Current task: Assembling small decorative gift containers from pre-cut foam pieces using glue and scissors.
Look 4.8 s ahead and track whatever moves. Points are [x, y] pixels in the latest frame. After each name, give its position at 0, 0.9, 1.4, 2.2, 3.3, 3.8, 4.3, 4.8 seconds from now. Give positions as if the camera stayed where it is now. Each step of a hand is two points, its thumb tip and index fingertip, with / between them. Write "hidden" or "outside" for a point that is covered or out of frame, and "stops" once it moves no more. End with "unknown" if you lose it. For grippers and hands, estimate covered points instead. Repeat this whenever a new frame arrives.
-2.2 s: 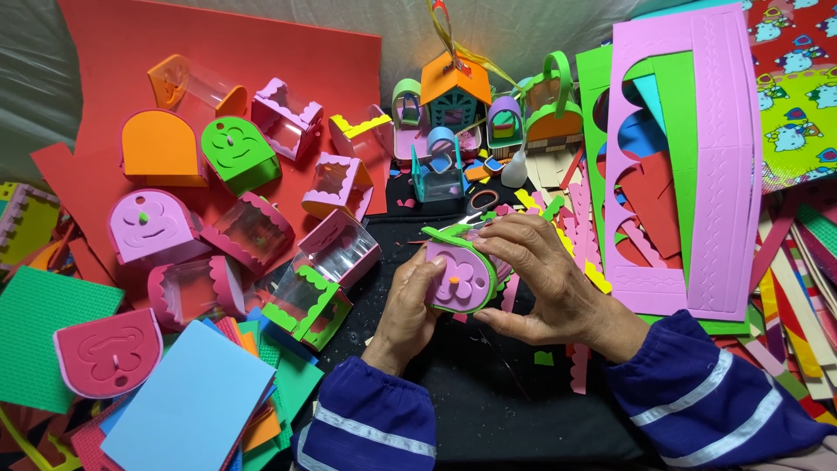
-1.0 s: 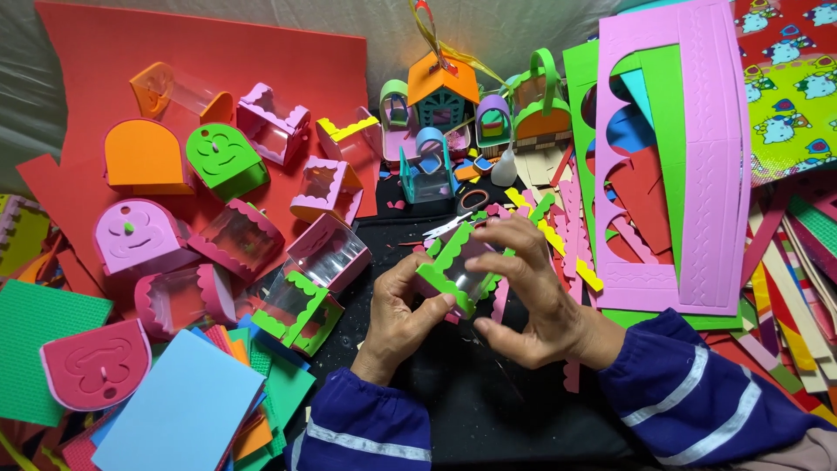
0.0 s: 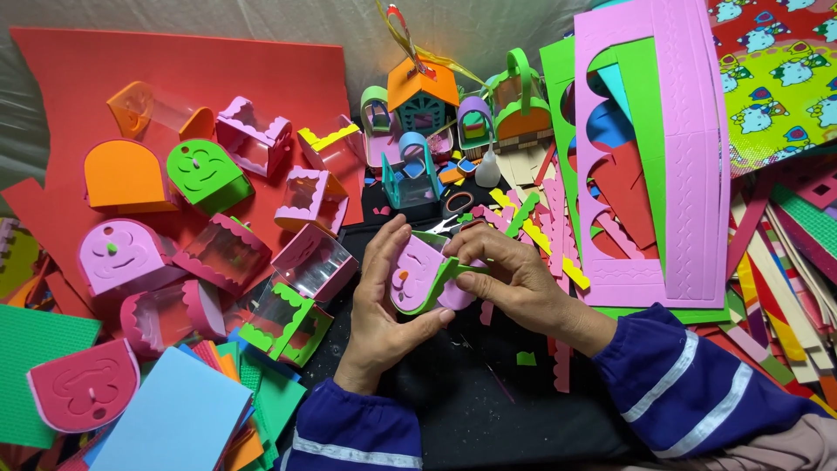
pink foam container with green scalloped trim: [432, 273] [427, 268] [392, 267] [375, 266] [401, 226] [395, 221] [393, 222] [395, 233]
scissors with black and orange handles: [449, 221] [449, 221] [449, 221] [500, 215] [457, 224] [431, 278] [436, 292] [431, 301]
left hand: [449, 318]/[408, 228] [442, 296]/[394, 228] [366, 294]/[351, 230] [408, 275]/[346, 234] [418, 262]/[413, 258] [387, 256]/[383, 244] [410, 270]/[407, 267] [364, 263]/[393, 232]
right hand: [456, 275]/[456, 273] [465, 292]/[455, 218] [545, 179]/[534, 178] [509, 236]/[506, 185] [444, 254]/[444, 194] [427, 295]/[403, 291] [424, 314]/[409, 295] [415, 327]/[408, 302]

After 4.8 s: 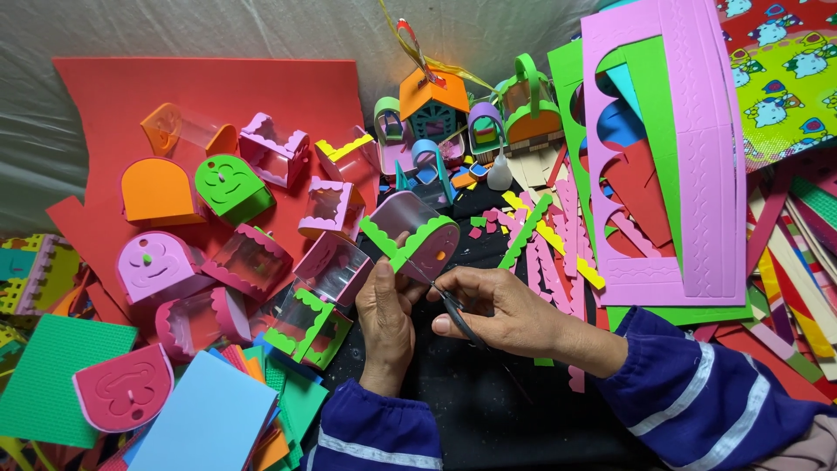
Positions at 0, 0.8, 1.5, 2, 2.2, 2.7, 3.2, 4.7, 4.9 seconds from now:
pink foam container with green scalloped trim: [411, 237] [397, 232] [406, 234] [392, 228] [385, 228] [402, 229] [416, 234] [398, 244] [400, 243]
left hand: [382, 266]/[409, 236] [399, 275]/[414, 253] [402, 282]/[418, 269] [396, 267]/[416, 247] [373, 260]/[404, 247] [398, 261]/[426, 254] [381, 263]/[424, 252] [403, 279]/[416, 280] [404, 283]/[417, 283]
right hand: [432, 327]/[425, 302] [443, 328]/[438, 298] [440, 339]/[442, 298] [435, 333]/[436, 299] [441, 341]/[435, 302] [446, 332]/[438, 298] [456, 329]/[442, 300] [455, 332]/[442, 305] [452, 337]/[442, 295]

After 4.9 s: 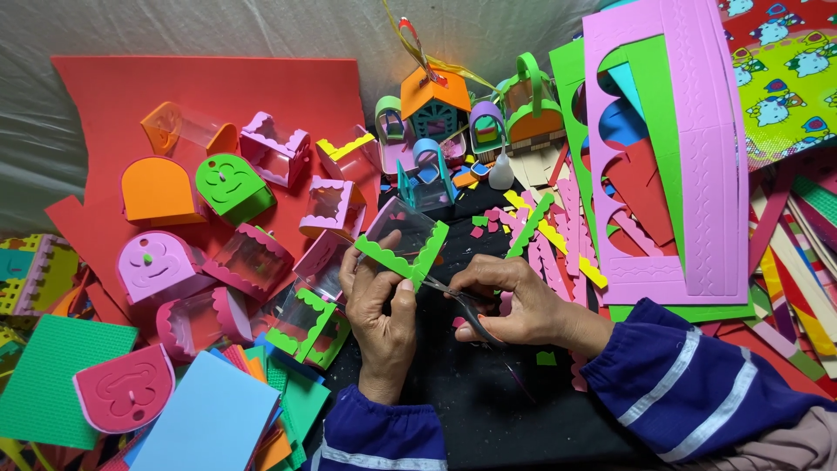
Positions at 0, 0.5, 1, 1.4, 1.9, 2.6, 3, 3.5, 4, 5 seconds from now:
pink foam container with green scalloped trim: [402, 242] [407, 244] [397, 241] [395, 242] [408, 245] [373, 239] [380, 240] [392, 241] [389, 245] [383, 244]
scissors with black and orange handles: [459, 301] [459, 310] [456, 309] [454, 305] [456, 310] [471, 274] [462, 288] [467, 310] stops
left hand: [406, 282]/[418, 282] [406, 283]/[416, 291] [412, 285]/[412, 280] [411, 282]/[413, 280] [423, 286]/[422, 290] [380, 270]/[387, 284] [380, 267]/[391, 273] [392, 267]/[402, 270] [399, 275]/[408, 276] [399, 279]/[400, 276]
right hand: [454, 335]/[443, 294] [456, 349]/[444, 309] [445, 347]/[440, 313] [443, 329]/[442, 306] [441, 337]/[444, 309] [486, 292]/[496, 272] [493, 313]/[487, 315] [435, 303]/[432, 306] [409, 291]/[414, 291] [423, 299]/[428, 271]

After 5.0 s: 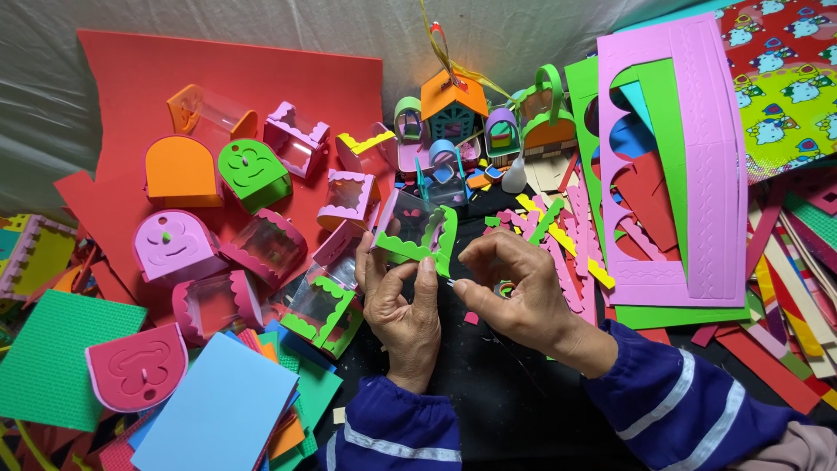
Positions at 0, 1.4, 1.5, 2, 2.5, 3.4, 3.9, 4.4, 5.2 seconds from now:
pink foam container with green scalloped trim: [416, 232] [444, 249] [443, 249] [456, 252] [467, 261] [456, 240] [440, 235] [435, 233] [432, 234]
left hand: [430, 266]/[430, 265] [432, 257]/[443, 264] [432, 256]/[444, 266] [433, 257]/[445, 268] [420, 245]/[443, 244] [459, 268]/[470, 260] [467, 268]/[444, 237] [467, 271]/[414, 220] [446, 266]/[419, 222]
right hand: [456, 285]/[461, 260] [470, 268]/[452, 270] [470, 268]/[453, 270] [493, 255]/[488, 241] [481, 262]/[467, 205] [468, 274]/[469, 260] [486, 250]/[479, 242] [486, 234]/[483, 225] [512, 187]/[513, 169]

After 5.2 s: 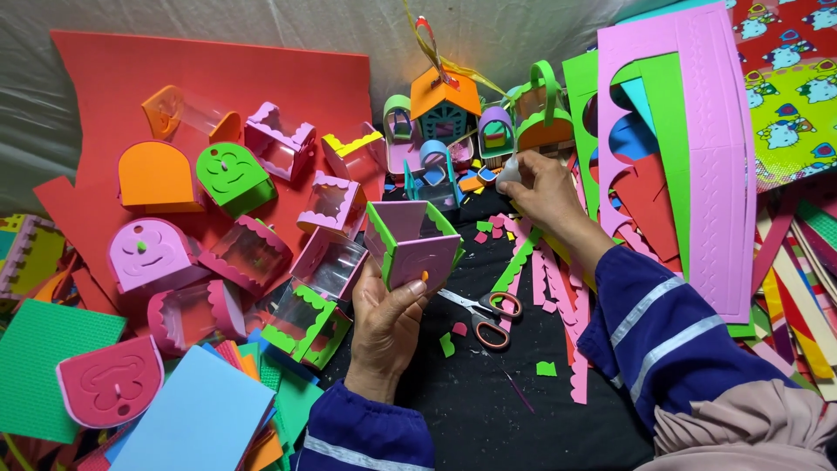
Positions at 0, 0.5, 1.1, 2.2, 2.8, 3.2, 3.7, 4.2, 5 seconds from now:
pink foam container with green scalloped trim: [412, 245] [393, 238] [412, 241] [418, 241] [416, 241] [410, 240] [407, 241] [406, 240] [417, 245]
small white glue bottle: [510, 174] [532, 230] [519, 235] [522, 235] [521, 234] [537, 220] [504, 180] [511, 168] [511, 168]
left hand: [425, 279]/[400, 230] [410, 269]/[383, 233] [437, 274]/[396, 230] [440, 273]/[404, 231] [439, 275]/[402, 231] [431, 268]/[401, 236] [415, 264]/[396, 236] [416, 269]/[379, 224] [410, 269]/[389, 229]
right hand: [506, 188]/[507, 169] [547, 240]/[516, 217] [526, 237]/[498, 227] [526, 236]/[495, 229] [525, 237]/[498, 229] [546, 238]/[523, 218] [495, 196]/[501, 177] [493, 222]/[500, 222] [464, 255]/[458, 224]

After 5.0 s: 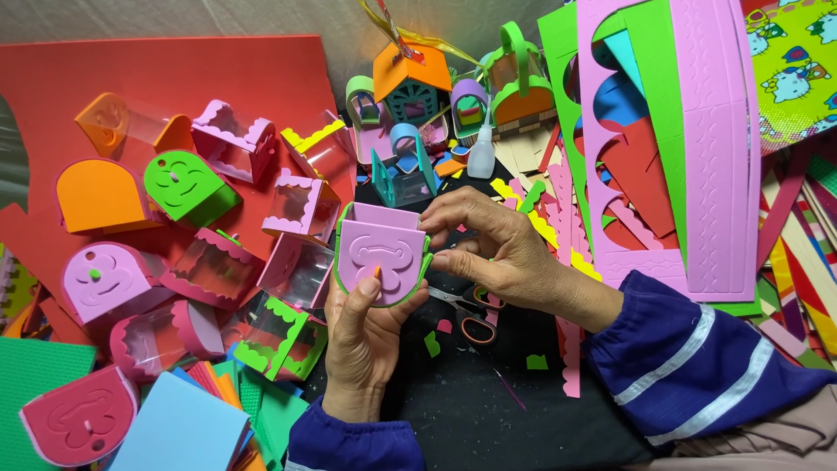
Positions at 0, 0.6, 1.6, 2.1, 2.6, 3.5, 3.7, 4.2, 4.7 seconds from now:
pink foam container with green scalloped trim: [382, 254] [387, 257] [406, 256] [405, 257] [410, 259] [418, 280] [420, 283] [417, 291] [422, 293]
left hand: [376, 282]/[355, 234] [387, 291]/[371, 242] [384, 280]/[420, 258] [401, 286]/[414, 255] [403, 287]/[422, 259] [429, 312]/[390, 242] [436, 314]/[395, 246] [426, 321]/[396, 253] [427, 328]/[408, 257]
right hand: [433, 261]/[422, 228] [435, 263]/[427, 236] [448, 257]/[441, 214] [445, 257]/[436, 237] [452, 259]/[446, 251] [438, 300]/[422, 274] [440, 305]/[424, 279] [435, 315]/[421, 296] [431, 322]/[420, 313]

